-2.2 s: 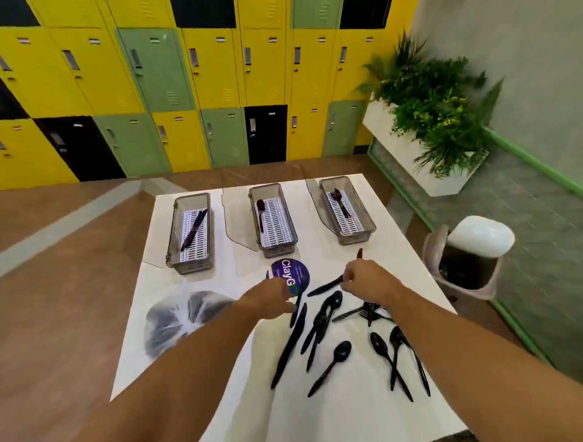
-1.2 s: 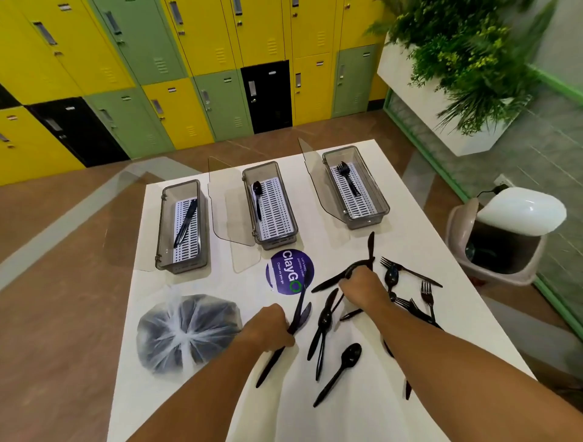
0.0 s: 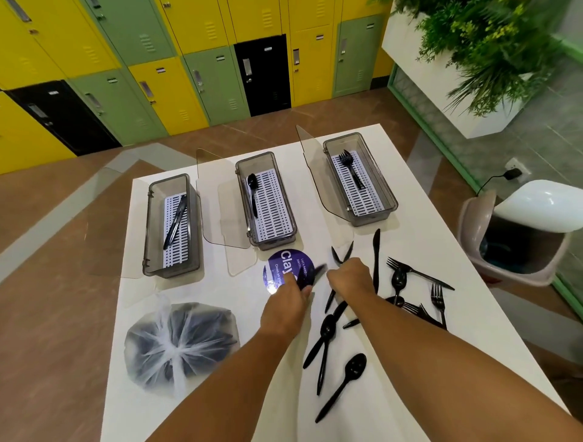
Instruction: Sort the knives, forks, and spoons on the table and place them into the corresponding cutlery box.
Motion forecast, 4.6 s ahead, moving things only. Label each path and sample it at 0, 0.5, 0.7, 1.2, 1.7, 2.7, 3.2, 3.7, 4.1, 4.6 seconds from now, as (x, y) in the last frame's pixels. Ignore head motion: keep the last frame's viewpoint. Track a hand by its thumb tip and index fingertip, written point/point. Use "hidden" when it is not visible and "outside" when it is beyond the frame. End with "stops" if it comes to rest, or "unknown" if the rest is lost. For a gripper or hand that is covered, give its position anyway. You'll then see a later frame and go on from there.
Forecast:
bunch of black plastic cutlery: (301, 284) (298, 283) (292, 299) (312, 291) (299, 289) (305, 274) (301, 316) (319, 328) (323, 322) (315, 299)
black plastic knife: (322, 339) (322, 339) (322, 339) (322, 339) (322, 339) (322, 339) (321, 342) (335, 321) hidden hidden
left hand: (305, 283)/(296, 286) (292, 295)/(292, 289) (295, 290)/(294, 296) (308, 290)/(321, 287) (305, 275)/(312, 281) (315, 268)/(316, 263) (309, 323)/(302, 336) (319, 343)/(316, 343) (320, 337)/(312, 329) (315, 314)/(311, 312)
right hand: (333, 275)/(339, 277) (334, 270)/(339, 281) (337, 271)/(339, 283) (321, 290)/(314, 300) (316, 298)/(313, 301) (326, 291)/(308, 306) (336, 331)/(337, 312) (350, 321)/(353, 316) (369, 291)/(372, 287) (380, 273)/(381, 268)

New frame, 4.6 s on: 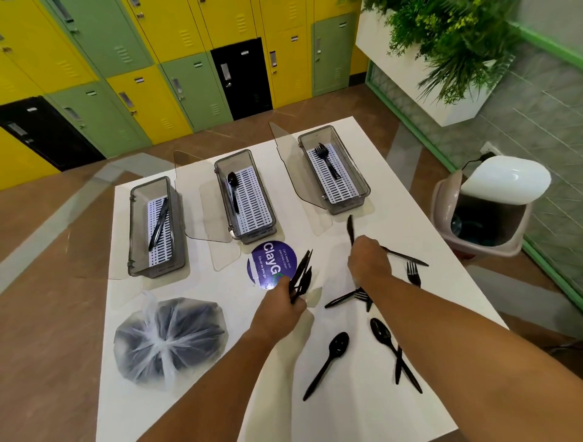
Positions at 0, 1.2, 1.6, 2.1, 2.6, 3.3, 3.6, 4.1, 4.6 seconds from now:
bunch of black plastic cutlery: (296, 284) (326, 266) (323, 266) (319, 271) (311, 278) (312, 284) (331, 288) (343, 289) (334, 287)
black plastic fork: (399, 255) (385, 253) (386, 251) (393, 246) (374, 260) hidden hidden hidden hidden
black plastic fork: (414, 276) (414, 276) (414, 276) (414, 276) (414, 276) (414, 276) (414, 276) (417, 284) (400, 271)
bunch of black plastic forks: (415, 303) (415, 303) (415, 303) (415, 303) (415, 303) (415, 303) (415, 303) (415, 303) (398, 279)
left hand: (297, 298)/(293, 296) (331, 266)/(332, 271) (327, 268)/(328, 273) (324, 275)/(328, 276) (319, 279)/(319, 284) (333, 272)/(334, 288) (347, 286)/(347, 296) (355, 293)/(352, 300) (346, 289)/(345, 294)
right hand: (358, 255)/(359, 252) (374, 264)/(379, 259) (404, 255)/(398, 249) (393, 251)/(394, 253) (370, 270)/(378, 272) (330, 288)/(318, 286) (363, 300)/(359, 293) (407, 306)/(428, 297) (410, 291)/(410, 282)

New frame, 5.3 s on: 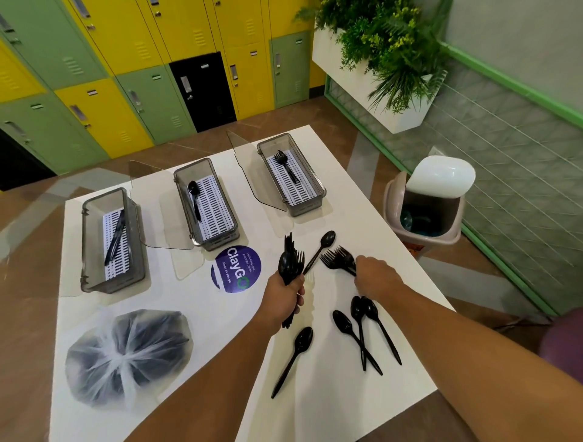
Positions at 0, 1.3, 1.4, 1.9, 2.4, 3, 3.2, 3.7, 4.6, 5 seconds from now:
bunch of black plastic cutlery: (290, 278) (270, 274) (272, 277) (291, 308) (261, 321) (246, 327) (241, 329) (235, 311) (245, 282) (229, 287)
black plastic spoon: (381, 328) (295, 299) (289, 300) hidden hidden hidden hidden hidden hidden hidden
bunch of black plastic spoons: hidden hidden hidden (363, 314) (354, 322) (313, 339) (304, 340) (328, 275) (298, 255) (261, 272)
left hand: (300, 278)/(301, 282) (293, 262)/(292, 279) (291, 268)/(293, 281) (313, 305)/(306, 317) (285, 323)/(279, 328) (271, 324)/(266, 331) (265, 324)/(261, 332) (259, 306)/(252, 316) (261, 278)/(262, 282) (248, 277)/(251, 273)
right hand: (364, 275)/(362, 272) (287, 285)/(280, 295) (289, 292)/(286, 299) (344, 328)/(370, 311) (358, 334)/(361, 329) (301, 342)/(311, 354) (294, 353)/(307, 356) (322, 277)/(323, 289) (298, 264)/(297, 270) (258, 282)/(249, 284)

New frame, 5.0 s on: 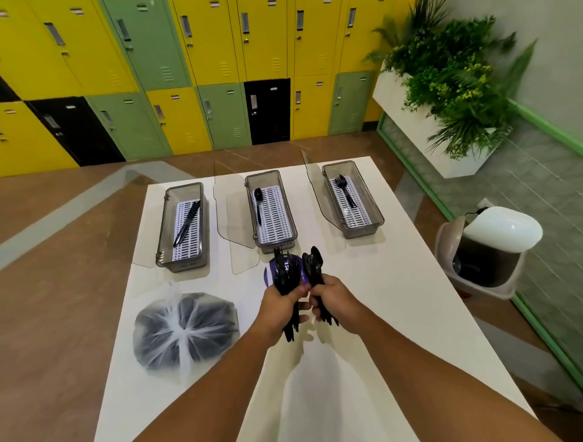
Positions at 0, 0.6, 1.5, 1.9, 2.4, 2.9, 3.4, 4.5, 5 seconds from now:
bunch of black plastic cutlery: (287, 290) (260, 296) (249, 271) (248, 270) (259, 273) (281, 275) (288, 275) (294, 268) (296, 268)
bunch of black plastic forks: hidden hidden hidden hidden hidden hidden (309, 260) (353, 209) (347, 208)
bunch of black plastic spoons: (318, 283) (287, 302) (272, 221) (269, 220) (264, 222) stops
left hand: (306, 285)/(308, 281) (279, 287)/(279, 286) (262, 262)/(263, 267) (262, 262)/(263, 265) (274, 263)/(278, 269) (302, 270)/(302, 271) (302, 269)/(305, 264) (307, 262)/(312, 261) (311, 264)/(314, 261)
right hand: (314, 291)/(306, 291) (269, 301)/(267, 307) (270, 222)/(266, 225) (271, 220)/(266, 218) (284, 225)/(276, 223) (287, 249)/(284, 269) (304, 259)/(297, 266) (359, 214)/(353, 213) (331, 231)/(329, 246)

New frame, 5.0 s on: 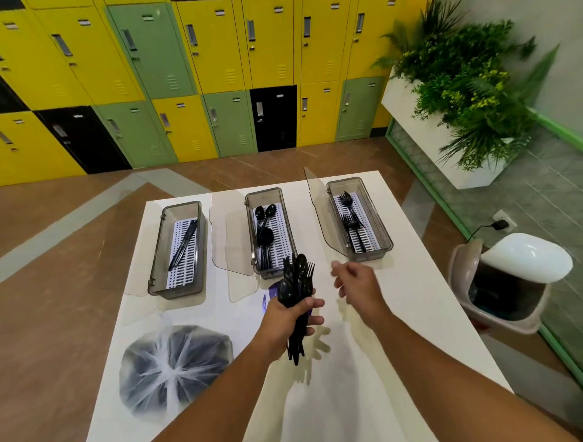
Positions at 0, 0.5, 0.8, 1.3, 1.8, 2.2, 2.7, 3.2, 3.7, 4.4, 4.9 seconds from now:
bunch of black plastic cutlery: (296, 303) (295, 312) (294, 309) (299, 300) (298, 294) (298, 294) (292, 303) (285, 320) (275, 324) (277, 326) (275, 321)
left hand: (313, 299)/(316, 294) (310, 305)/(315, 295) (311, 301)/(317, 295) (314, 291)/(320, 293) (311, 285)/(318, 285) (312, 285)/(319, 286) (306, 293)/(313, 296) (304, 308)/(307, 314) (285, 315)/(291, 306) (310, 321)/(296, 320) (305, 322)/(296, 304)
right hand: (335, 261)/(332, 277) (305, 290)/(299, 293) (317, 277)/(311, 285) (337, 245)/(333, 256) (333, 265)/(331, 269) (366, 252)/(354, 251) (360, 233)/(356, 227) (318, 267)/(311, 274) (277, 305)/(278, 305) (316, 272)/(312, 274) (277, 304)/(286, 305)

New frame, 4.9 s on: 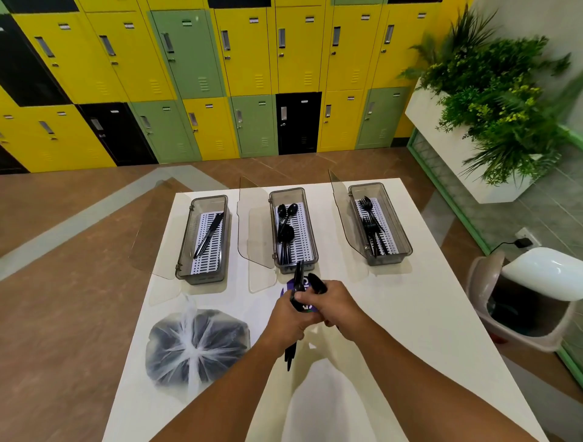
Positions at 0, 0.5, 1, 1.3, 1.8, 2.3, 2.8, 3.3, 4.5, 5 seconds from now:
bunch of black plastic cutlery: (294, 312) (283, 308) (270, 314) (275, 314) (269, 318) (270, 322) (280, 324) (290, 300) (214, 240) (210, 234)
left hand: (324, 314)/(315, 298) (305, 293)/(295, 306) (278, 292)/(288, 303) (284, 291)/(292, 303) (277, 295)/(286, 305) (286, 295)/(282, 313) (300, 306)/(293, 316) (308, 308)/(290, 322) (218, 254)/(224, 264) (206, 254)/(204, 254)
right hand: (297, 295)/(306, 297) (316, 244)/(313, 245) (293, 239)/(291, 229) (301, 234)/(294, 225) (290, 277)/(290, 278) (280, 257)/(275, 255) (278, 292)/(277, 291) (283, 279)/(285, 281) (247, 249)/(254, 257) (282, 259)/(280, 260)

